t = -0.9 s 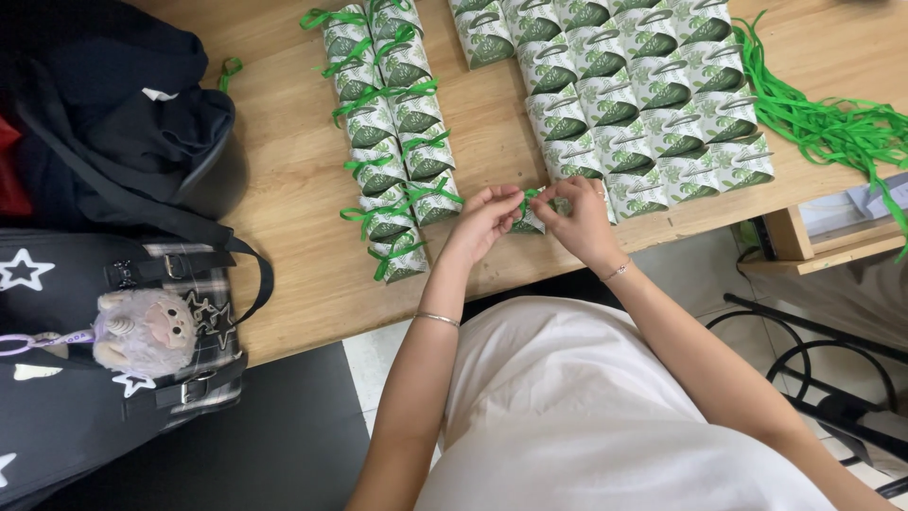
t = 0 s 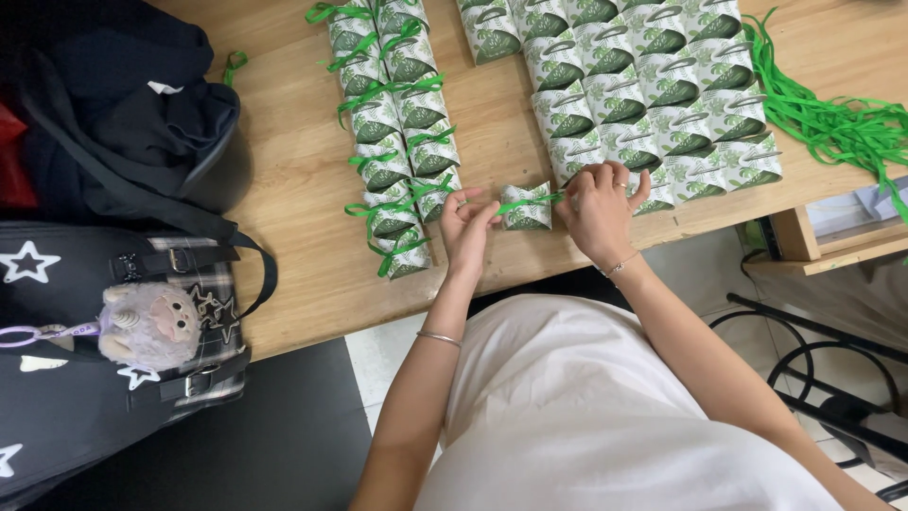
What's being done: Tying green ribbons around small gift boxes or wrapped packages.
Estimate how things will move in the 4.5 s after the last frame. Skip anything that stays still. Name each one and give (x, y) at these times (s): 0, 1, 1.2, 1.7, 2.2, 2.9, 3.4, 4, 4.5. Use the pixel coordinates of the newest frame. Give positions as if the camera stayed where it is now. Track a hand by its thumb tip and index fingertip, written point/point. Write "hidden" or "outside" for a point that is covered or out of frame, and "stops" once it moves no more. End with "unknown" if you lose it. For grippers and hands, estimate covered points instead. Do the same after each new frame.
green and white patterned gift box: (526, 207) (477, 233) (465, 236) (456, 251) stops
green and white patterned gift box: (491, 33) (491, 33) (491, 33) (491, 33) (519, 41) (562, 203) (534, 214) stops
green ribbon: (528, 203) (488, 222) (474, 221) (457, 247) stops
green ribbon: hidden hidden hidden hidden hidden (864, 121) (893, 77) outside (856, 113)
left hand: (497, 203)/(482, 191) (484, 234)/(478, 225) (467, 233)/(462, 224) (505, 143)/(496, 109) (508, 40)/(500, 29) (558, 209)/(545, 191) (839, 140)/(824, 132) outside (856, 122)/(849, 120)
right hand: (561, 204)/(572, 195) (594, 216)/(593, 206) (583, 215)/(583, 208) (605, 237)/(606, 225) (684, 267)/(687, 258) (837, 130)/(851, 116) outside/(904, 80) outside (861, 124)/(817, 139)

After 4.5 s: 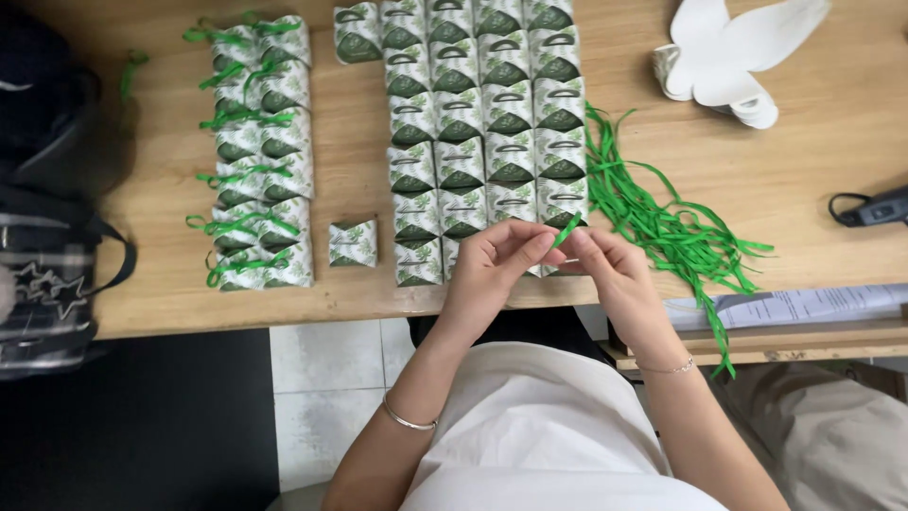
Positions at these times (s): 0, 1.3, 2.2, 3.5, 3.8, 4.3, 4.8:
green and white patterned gift box: (353, 243) (348, 241) (272, 243) (272, 243) (272, 243) (274, 245) (280, 241)
green ribbon: (566, 230) (370, 240) (315, 235) (299, 199) (292, 200) (274, 216) (292, 211)
left hand: (543, 240)/(554, 235) (361, 247)/(360, 235) (266, 220)/(265, 221) (287, 213)/(288, 211) (287, 207)/(291, 205) (288, 220)/(281, 192) (285, 201)/(275, 186)
right hand: (573, 241)/(549, 244) (371, 244)/(375, 244) (373, 249)/(373, 241) (312, 202)/(311, 219) (297, 222)/(302, 228) (284, 224)/(271, 211) (299, 210)/(309, 203)

